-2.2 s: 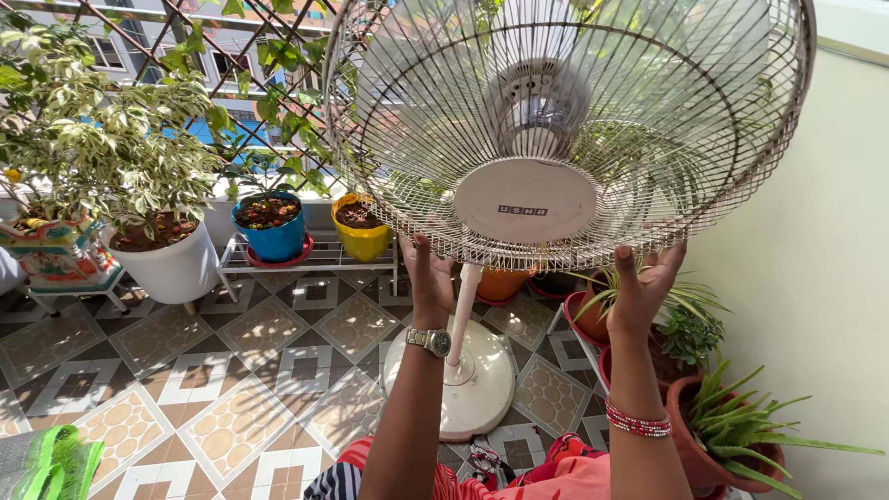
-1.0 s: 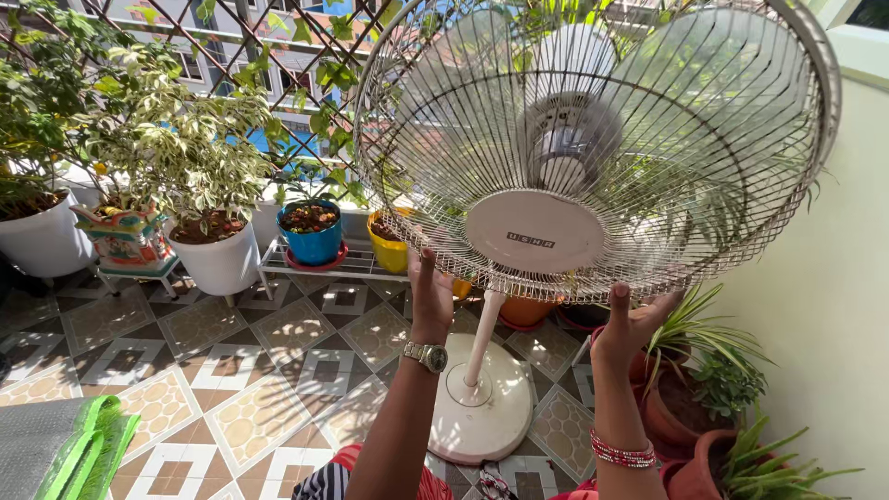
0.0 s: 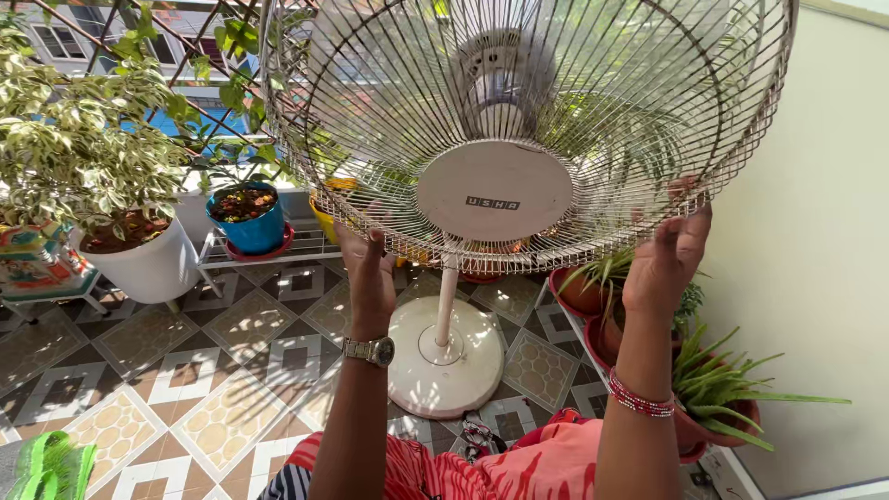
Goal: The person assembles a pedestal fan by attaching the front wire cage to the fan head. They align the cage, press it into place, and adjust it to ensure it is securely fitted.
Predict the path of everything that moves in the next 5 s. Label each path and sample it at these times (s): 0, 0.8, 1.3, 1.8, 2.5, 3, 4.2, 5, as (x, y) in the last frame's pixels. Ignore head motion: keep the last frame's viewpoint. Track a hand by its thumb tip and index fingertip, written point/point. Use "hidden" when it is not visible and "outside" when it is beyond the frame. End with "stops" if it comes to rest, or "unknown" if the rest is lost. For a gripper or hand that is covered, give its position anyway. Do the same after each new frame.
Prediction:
round white wire front fan cage: (503, 153) (508, 148) (509, 145) (515, 141) (515, 149) (523, 146) (533, 165) (552, 169)
left hand: (373, 234)/(344, 214) (369, 222)/(329, 201) (374, 221)/(328, 199) (378, 219)/(343, 195) (378, 221)/(339, 192) (383, 222)/(341, 198) (390, 232)/(351, 203) (404, 243)/(356, 215)
right hand: (667, 223)/(693, 202) (652, 226)/(680, 212) (660, 229)/(692, 210) (667, 226)/(698, 213) (652, 221)/(699, 213) (600, 231)/(675, 203) (611, 247)/(622, 229) (623, 240)/(635, 224)

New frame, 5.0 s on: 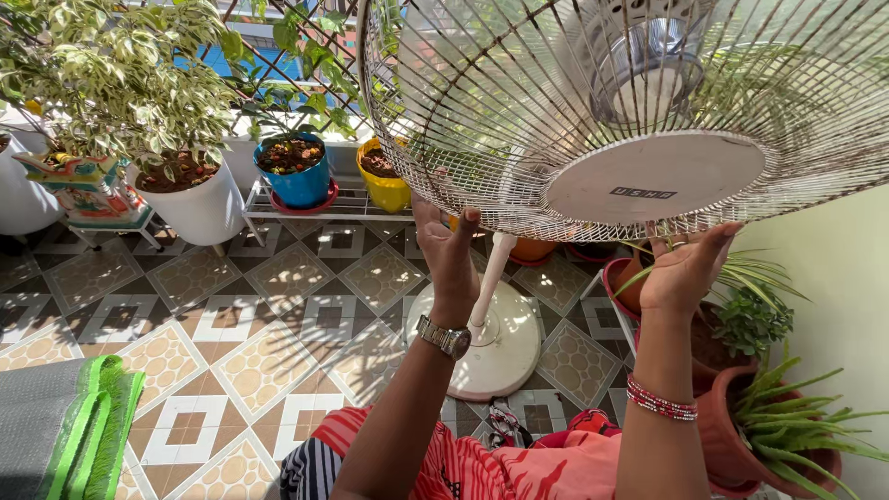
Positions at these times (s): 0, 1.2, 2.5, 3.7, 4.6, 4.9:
round white wire front fan cage: (660, 142) (661, 144) (621, 143) (596, 123) (628, 146) (617, 139)
left hand: (476, 211)/(422, 175) (485, 220)/(432, 191) (454, 201)/(416, 174) (431, 201)/(406, 177) (389, 208)/(417, 187) (381, 212)/(408, 194)
right hand: (732, 235)/(740, 218) (753, 227)/(786, 213) (722, 245)/(772, 228) (753, 270)/(740, 262) (769, 245)/(755, 219) (768, 245)/(749, 240)

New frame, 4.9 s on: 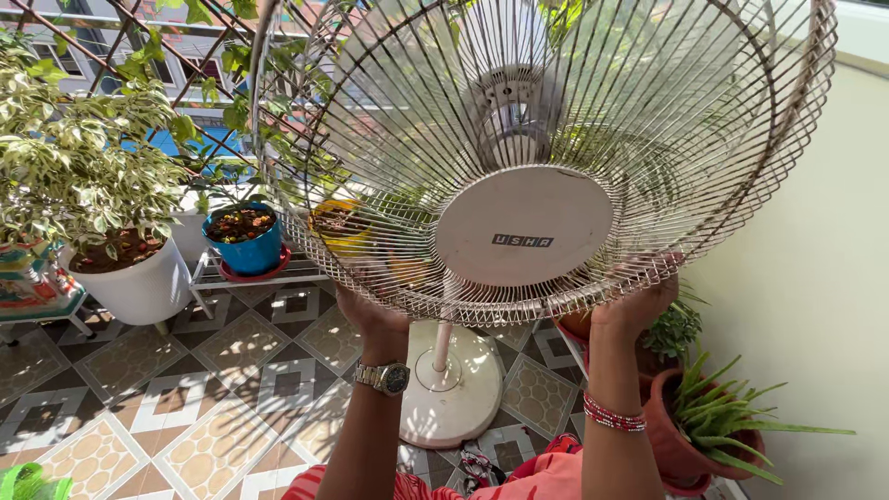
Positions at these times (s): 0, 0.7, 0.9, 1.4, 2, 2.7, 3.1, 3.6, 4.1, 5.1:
round white wire front fan cage: (531, 187) (531, 162) (536, 160) (528, 167) (535, 170) (530, 164) (517, 160) (519, 149) (526, 163) (500, 148)
left hand: (329, 268)/(355, 249) (315, 265)/(348, 242) (317, 256)/(350, 239) (327, 257)/(358, 259) (322, 259)/(354, 247) (327, 274)/(348, 255) (322, 272)/(337, 255) (329, 270)/(354, 248) (331, 268)/(357, 249) (329, 269)/(356, 255)
right hand: (665, 265)/(650, 262) (639, 267)/(610, 274) (633, 269)/(607, 273) (636, 265)/(611, 283) (624, 265)/(598, 279) (635, 265)/(613, 286) (609, 275)/(578, 291) (622, 277)/(588, 301) (596, 271)/(590, 298) (626, 271)/(599, 295)

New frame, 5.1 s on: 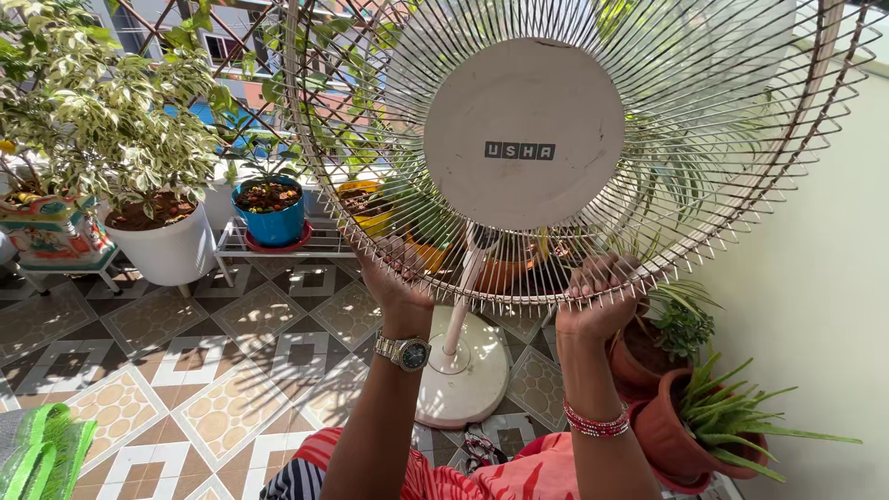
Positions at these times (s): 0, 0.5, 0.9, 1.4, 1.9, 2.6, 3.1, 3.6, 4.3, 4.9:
round white wire front fan cage: (528, 128) (536, 154) (523, 169) (505, 183) (518, 229) (496, 260) (488, 295) (473, 485) (479, 464) (476, 471)
left hand: (351, 240)/(376, 230) (362, 249)/(383, 231) (360, 256)/(380, 236) (359, 256)/(385, 254) (366, 278)/(386, 261) (357, 291)/(385, 272) (367, 302)/(406, 286) (329, 356)/(370, 329) (362, 371)/(387, 327) (353, 366)/(376, 339)
right hand: (648, 260)/(618, 283) (637, 268)/(606, 276) (618, 272)/(592, 270) (672, 264)/(652, 256) (652, 304)/(642, 291) (652, 308)/(629, 281) (708, 347)/(683, 303) (654, 443)/(640, 440) (611, 393)/(603, 363) (508, 326)/(506, 309)

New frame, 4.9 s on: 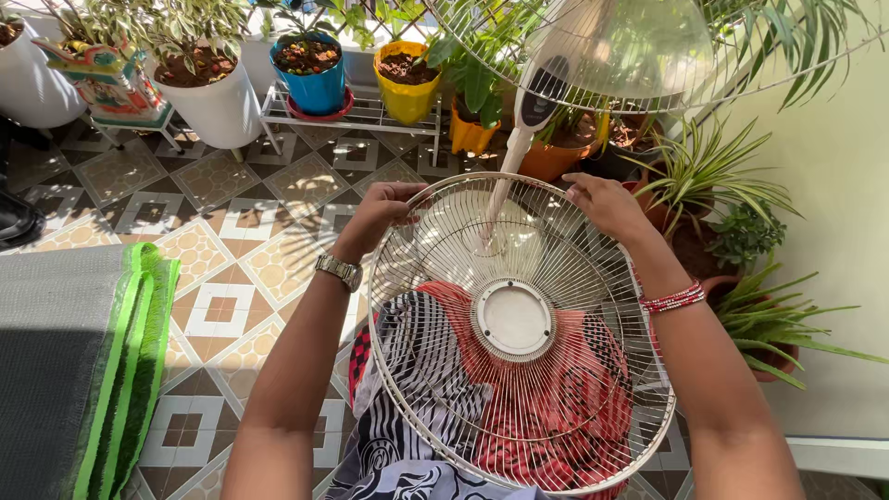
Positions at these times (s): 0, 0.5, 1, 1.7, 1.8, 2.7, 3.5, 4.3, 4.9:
round white wire front fan cage: (514, 322) (514, 320) (514, 322) (515, 324) (514, 323) (533, 314) (542, 309) (544, 310) (547, 299)
left hand: (405, 210)/(429, 188) (407, 213)/(420, 196) (409, 212)/(414, 200) (410, 217)/(411, 203) (410, 216)/(411, 203) (410, 236)/(399, 244) (417, 248)/(408, 260) (416, 262)/(409, 240) (424, 269)/(415, 248)
right hand: (569, 192)/(568, 176) (562, 189)/(563, 183) (560, 191)/(563, 187) (560, 193)/(566, 190) (560, 192)/(567, 189) (611, 194)/(618, 196) (643, 215)/(650, 220) (644, 218)/(652, 219) (663, 222)/(673, 228)

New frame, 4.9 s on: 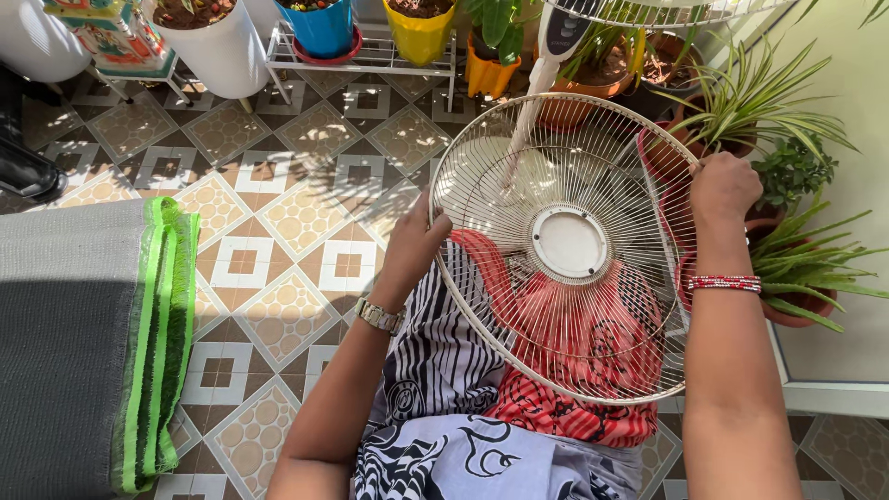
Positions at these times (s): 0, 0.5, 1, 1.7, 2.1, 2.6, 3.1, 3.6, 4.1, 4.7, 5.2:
round white wire front fan cage: (569, 246) (561, 245) (569, 245) (568, 236) (555, 243) (552, 246) (550, 246) (546, 244) (544, 243) (542, 231) (547, 221)
left hand: (442, 216)/(431, 195) (433, 258)/(408, 218) (441, 253)/(413, 216) (465, 297)/(468, 282) (451, 308)/(456, 301) (460, 337)/(471, 312) (461, 347)/(474, 329) (504, 382)/(506, 331) (519, 368)/(525, 351) (554, 372)/(543, 370) (547, 374)/(539, 371)
right hand: (694, 162)/(704, 168) (700, 166)/(709, 168) (707, 169)/(718, 171) (708, 184)/(720, 184) (682, 174)/(691, 179) (672, 174)/(682, 176) (670, 174)/(681, 174) (664, 177)/(673, 174) (662, 176)/(672, 176) (659, 166)/(665, 165) (702, 209)/(709, 197)

